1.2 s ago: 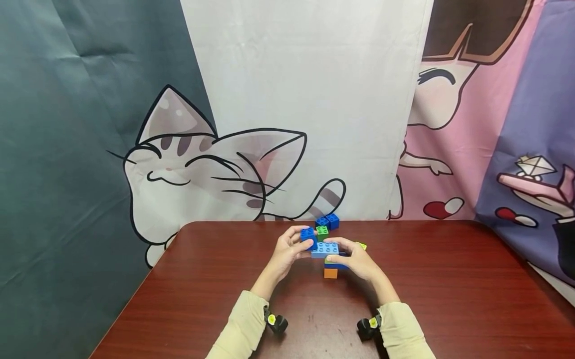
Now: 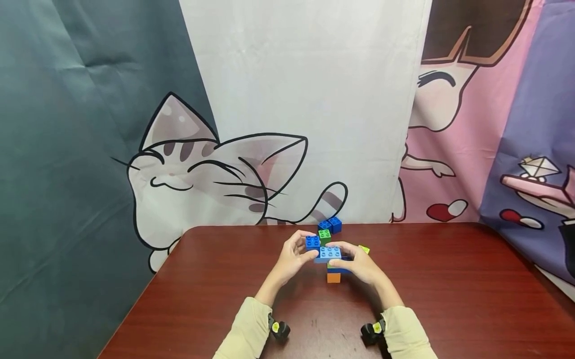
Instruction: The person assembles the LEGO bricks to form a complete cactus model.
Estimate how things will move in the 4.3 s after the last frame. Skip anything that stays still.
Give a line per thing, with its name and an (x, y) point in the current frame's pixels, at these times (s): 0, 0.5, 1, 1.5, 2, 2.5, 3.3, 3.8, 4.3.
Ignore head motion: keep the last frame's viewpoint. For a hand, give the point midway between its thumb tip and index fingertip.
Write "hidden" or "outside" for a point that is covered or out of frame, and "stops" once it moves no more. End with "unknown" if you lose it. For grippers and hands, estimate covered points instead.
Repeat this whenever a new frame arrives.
right hand: (328, 255) (328, 256) (328, 256) (329, 256) (328, 256) (328, 256) (329, 256) (341, 245) (357, 240)

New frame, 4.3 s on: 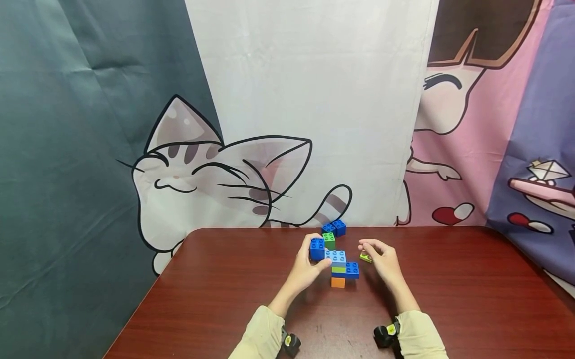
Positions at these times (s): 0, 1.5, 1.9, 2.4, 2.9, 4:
lime green flat brick: (366, 256) (367, 255) (367, 254) (366, 254) (363, 251) (358, 242)
right hand: (362, 243) (371, 253) (368, 254) (368, 256) (365, 253) (356, 239)

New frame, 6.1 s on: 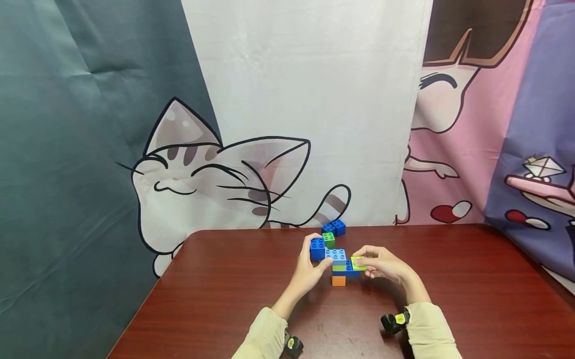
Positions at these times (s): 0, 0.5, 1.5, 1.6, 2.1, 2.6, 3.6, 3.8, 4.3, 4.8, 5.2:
right hand: (354, 262) (353, 262) (354, 262) (353, 262) (354, 261) (354, 260) (354, 261) (358, 255) (352, 240) (344, 224) (342, 228)

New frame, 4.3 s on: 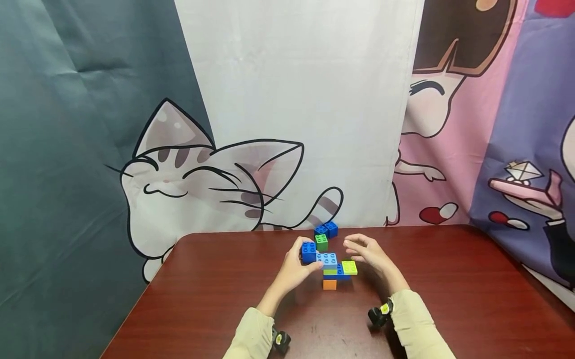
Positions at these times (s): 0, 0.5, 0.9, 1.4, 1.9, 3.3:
right hand: (345, 242) (337, 226) (335, 229) stops

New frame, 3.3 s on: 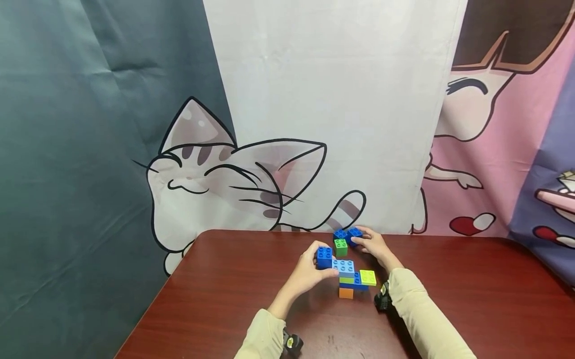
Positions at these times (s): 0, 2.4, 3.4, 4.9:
dark blue square brick: (355, 236) hidden (375, 263) (378, 269)

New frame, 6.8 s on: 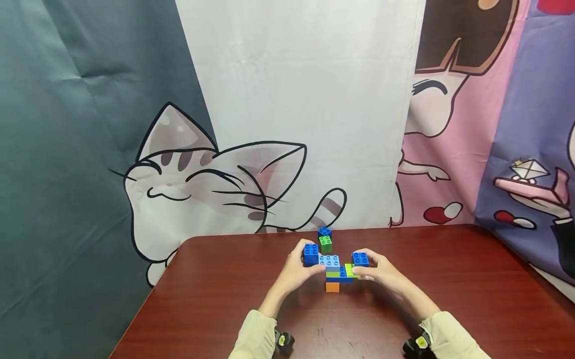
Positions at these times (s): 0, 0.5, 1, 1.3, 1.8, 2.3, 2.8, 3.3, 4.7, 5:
right hand: (353, 263) (355, 257) (361, 242) (356, 239) (347, 239) (339, 236) (335, 234) (332, 233) stops

